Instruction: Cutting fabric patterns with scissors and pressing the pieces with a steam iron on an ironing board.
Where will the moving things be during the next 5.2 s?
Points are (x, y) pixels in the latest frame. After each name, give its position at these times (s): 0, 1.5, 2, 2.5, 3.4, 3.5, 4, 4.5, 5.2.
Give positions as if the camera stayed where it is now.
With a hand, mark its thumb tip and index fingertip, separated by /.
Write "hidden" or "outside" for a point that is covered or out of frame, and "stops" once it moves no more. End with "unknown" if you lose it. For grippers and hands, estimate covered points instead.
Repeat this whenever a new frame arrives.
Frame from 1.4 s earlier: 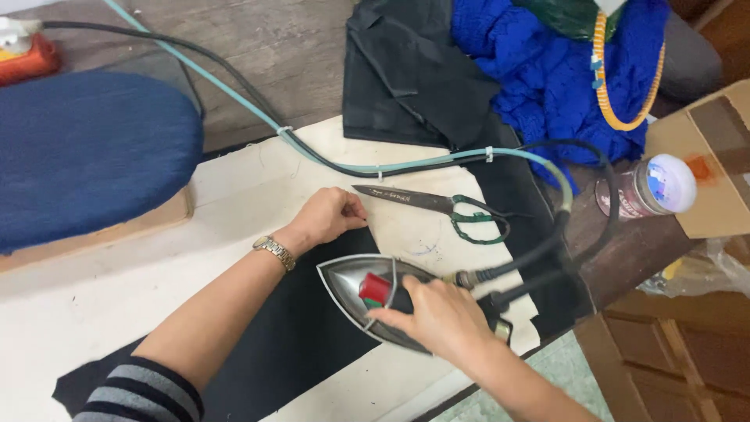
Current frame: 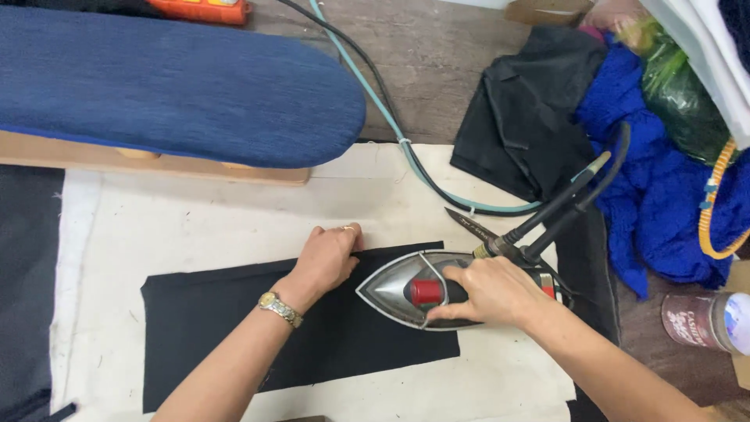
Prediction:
steam iron with red button: (439, 291) (183, 288) (220, 364) (393, 313) (534, 368) (484, 333) stops
rectangular black fabric piece: (311, 328) (276, 326) (276, 326) (276, 326) (299, 310) (292, 324) (187, 366) outside outside
right hand: (431, 319)/(452, 284) (124, 307)/(193, 284) (169, 417)/(228, 372) (363, 313)/(400, 314) (456, 342)/(478, 330) (388, 373)/(397, 343) (379, 330)/(364, 319) outside outside

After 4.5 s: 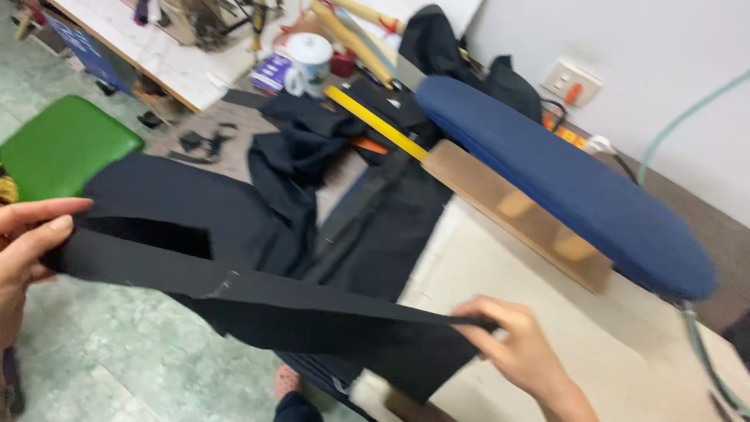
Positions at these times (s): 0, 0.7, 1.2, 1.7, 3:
rectangular black fabric piece: (275, 311) (93, 180) (167, 204) (180, 211) (206, 204)
left hand: (69, 224)/(86, 206) outside (167, 205)/(171, 192) (184, 197)/(181, 176) (205, 210)/(200, 189)
right hand: (458, 325)/(456, 320) (214, 249)/(208, 243) (226, 272)/(232, 263) (258, 204)/(268, 200) (575, 291)/(570, 292)

